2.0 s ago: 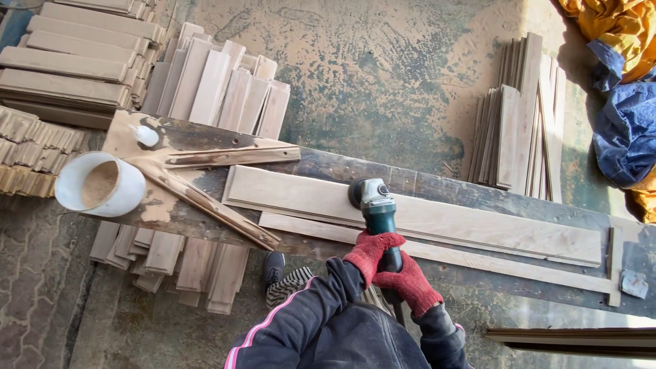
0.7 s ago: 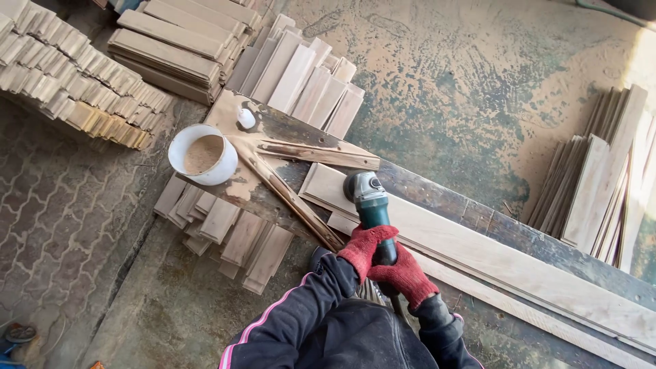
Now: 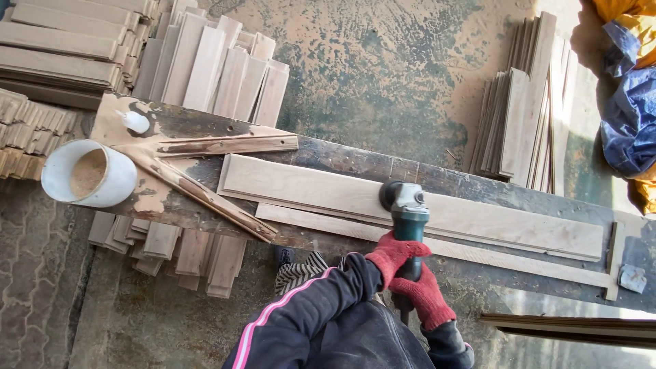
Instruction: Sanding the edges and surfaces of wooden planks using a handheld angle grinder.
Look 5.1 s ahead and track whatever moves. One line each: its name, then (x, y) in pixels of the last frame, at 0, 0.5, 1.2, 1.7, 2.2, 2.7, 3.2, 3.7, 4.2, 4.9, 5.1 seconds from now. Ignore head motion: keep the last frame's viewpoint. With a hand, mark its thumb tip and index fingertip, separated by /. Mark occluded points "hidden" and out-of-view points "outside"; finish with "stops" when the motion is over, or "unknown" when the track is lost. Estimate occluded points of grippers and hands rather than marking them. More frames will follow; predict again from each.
teal and silver angle grinder: (409, 223) (396, 222) (401, 226) (374, 227) (362, 228) (365, 219) (391, 221) (275, 205) (372, 206) (347, 205) (299, 200)
left hand: (423, 251)/(417, 240) (415, 248)/(407, 239) (416, 252)/(410, 243) (395, 254)/(389, 248) (383, 253)/(378, 246) (385, 238)/(372, 229) (411, 238)/(400, 230) (297, 210)/(295, 209) (391, 216)/(379, 213) (359, 221)/(358, 215) (307, 215)/(312, 211)
right hand: (392, 283)/(399, 271) (389, 284)/(395, 266) (387, 286)/(394, 272) (376, 296)/(377, 270) (368, 295)/(369, 268) (365, 267)/(372, 257) (385, 272)/(393, 265) (268, 258)/(284, 233) (364, 253)/(374, 245) (345, 255)/(349, 246) (299, 250)/(307, 237)

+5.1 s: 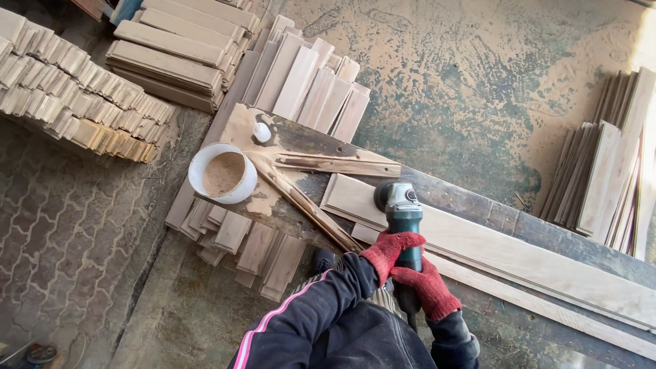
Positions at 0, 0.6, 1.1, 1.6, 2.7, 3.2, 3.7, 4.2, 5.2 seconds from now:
teal and silver angle grinder: (404, 223) (349, 217) (429, 249) (423, 251) (450, 263) (384, 233) (517, 262) (473, 262) (445, 246)
left hand: (418, 241)/(417, 237) (372, 225)/(360, 225) (443, 273)/(442, 265) (439, 276)/(438, 274) (467, 287)/(463, 279) (397, 249)/(406, 253) (536, 285)/(527, 277) (493, 286)/(487, 279) (466, 268)/(452, 260)
right hand: (396, 273)/(399, 260) (340, 268)/(351, 255) (418, 302)/(420, 292) (412, 304)/(413, 287) (430, 312)/(431, 302) (387, 286)/(387, 267) (495, 304)/(491, 300) (450, 310)/(450, 300) (426, 292)/(434, 288)

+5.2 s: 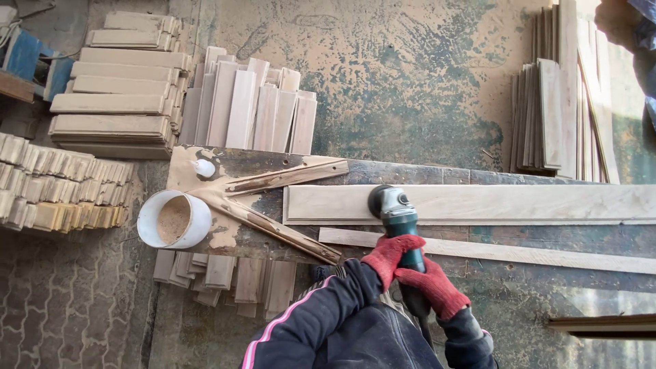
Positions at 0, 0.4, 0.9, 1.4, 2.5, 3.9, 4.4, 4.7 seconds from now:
teal and silver angle grinder: (401, 227) (342, 221) (341, 212) (403, 209) (334, 221) outside outside outside
long wide pale wooden plank: (488, 204) (488, 204) (488, 204) (488, 204) (488, 204) (536, 196) (655, 157) outside
left hand: (424, 242)/(413, 237) (367, 227)/(357, 226) (365, 216)/(357, 215) (421, 221)/(417, 218) (352, 234)/(353, 230) (484, 211)/(483, 181) (597, 166)/(585, 155) outside
right hand: (391, 276)/(401, 269) (338, 271)/(349, 258) (338, 259)/(350, 249) (411, 256)/(411, 249) (345, 272)/(346, 253) outside outside outside

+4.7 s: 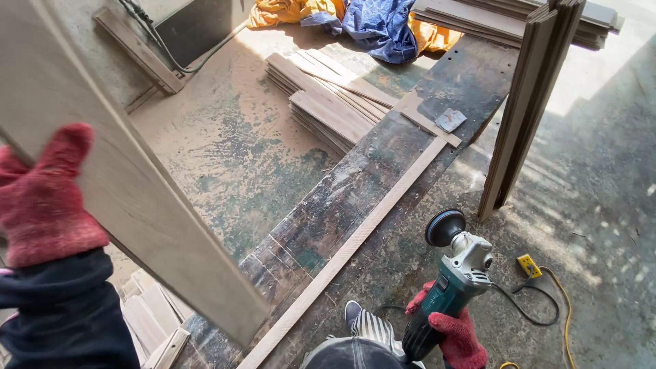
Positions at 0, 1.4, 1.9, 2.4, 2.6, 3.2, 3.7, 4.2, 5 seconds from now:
teal and silver angle grinder: (453, 284) (412, 270) (418, 233) (424, 202) (405, 258) (397, 261) (314, 276) outside (257, 319)
long wide pale wooden plank: (77, 133) (267, 262) (300, 236) (307, 230) (306, 257) (307, 250) (295, 236) stops
left hand: (76, 127)/(56, 145) (284, 255)/(291, 261) (180, 348)/(135, 368) outside outside outside (262, 358)/(286, 303) outside (266, 342)/(270, 319)
right hand: (433, 322)/(428, 285) (395, 309)/(391, 277) unknown

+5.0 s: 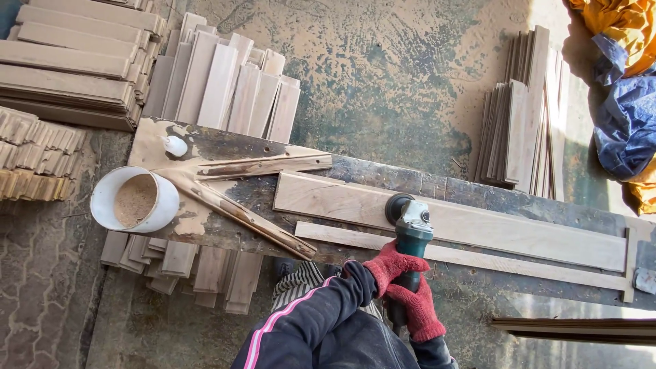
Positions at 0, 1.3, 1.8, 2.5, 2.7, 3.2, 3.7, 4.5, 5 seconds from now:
teal and silver angle grinder: (411, 240) (388, 233) (377, 232) (358, 226) (350, 225) (328, 218) (306, 213) (341, 226) (407, 230)
left hand: (424, 267)/(418, 251) (398, 258)/(396, 244) (387, 256)/(384, 243) (366, 251)/(365, 238) (358, 249)/(357, 235) (335, 244)/(338, 229) (322, 244)/(326, 231) (354, 262)/(358, 251) (417, 262)/(416, 253)
right hand: (392, 290)/(399, 275) (374, 285)/(380, 270) (365, 283)/(371, 268) (347, 279)/(354, 263) (342, 278)/(349, 263) (322, 271)/(329, 255) (306, 268)/(314, 244) (336, 278)/(344, 256) (395, 281)/(401, 261)

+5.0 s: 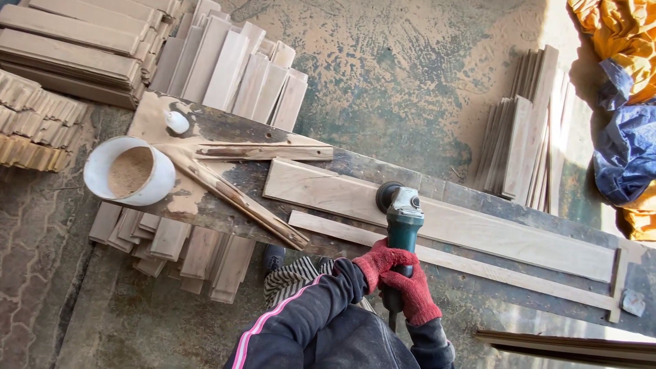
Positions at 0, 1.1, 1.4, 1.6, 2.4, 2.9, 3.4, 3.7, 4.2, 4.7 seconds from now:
teal and silver angle grinder: (403, 228) (372, 227) (345, 227) (325, 226) (290, 222) (291, 223) (325, 212) (302, 217) (319, 208) (307, 195)
left hand: (411, 260)/(411, 252) (378, 259)/(380, 248) (351, 260)/(356, 249) (336, 258)/(339, 247) (305, 252)/(311, 238) (309, 251)/(316, 238) (336, 241)/(340, 233) (319, 244)/(324, 232) (327, 236)/(332, 229) (319, 222)/(324, 214)
right hand: (387, 277)/(395, 259) (360, 279)/(368, 257) (337, 280)/(344, 259) (321, 280)/(327, 257) (299, 275)/(304, 249) (302, 276)/(303, 247) (323, 264)/(329, 239) (312, 269)/(312, 243) (318, 259)/(325, 241) (309, 247)/(316, 221)

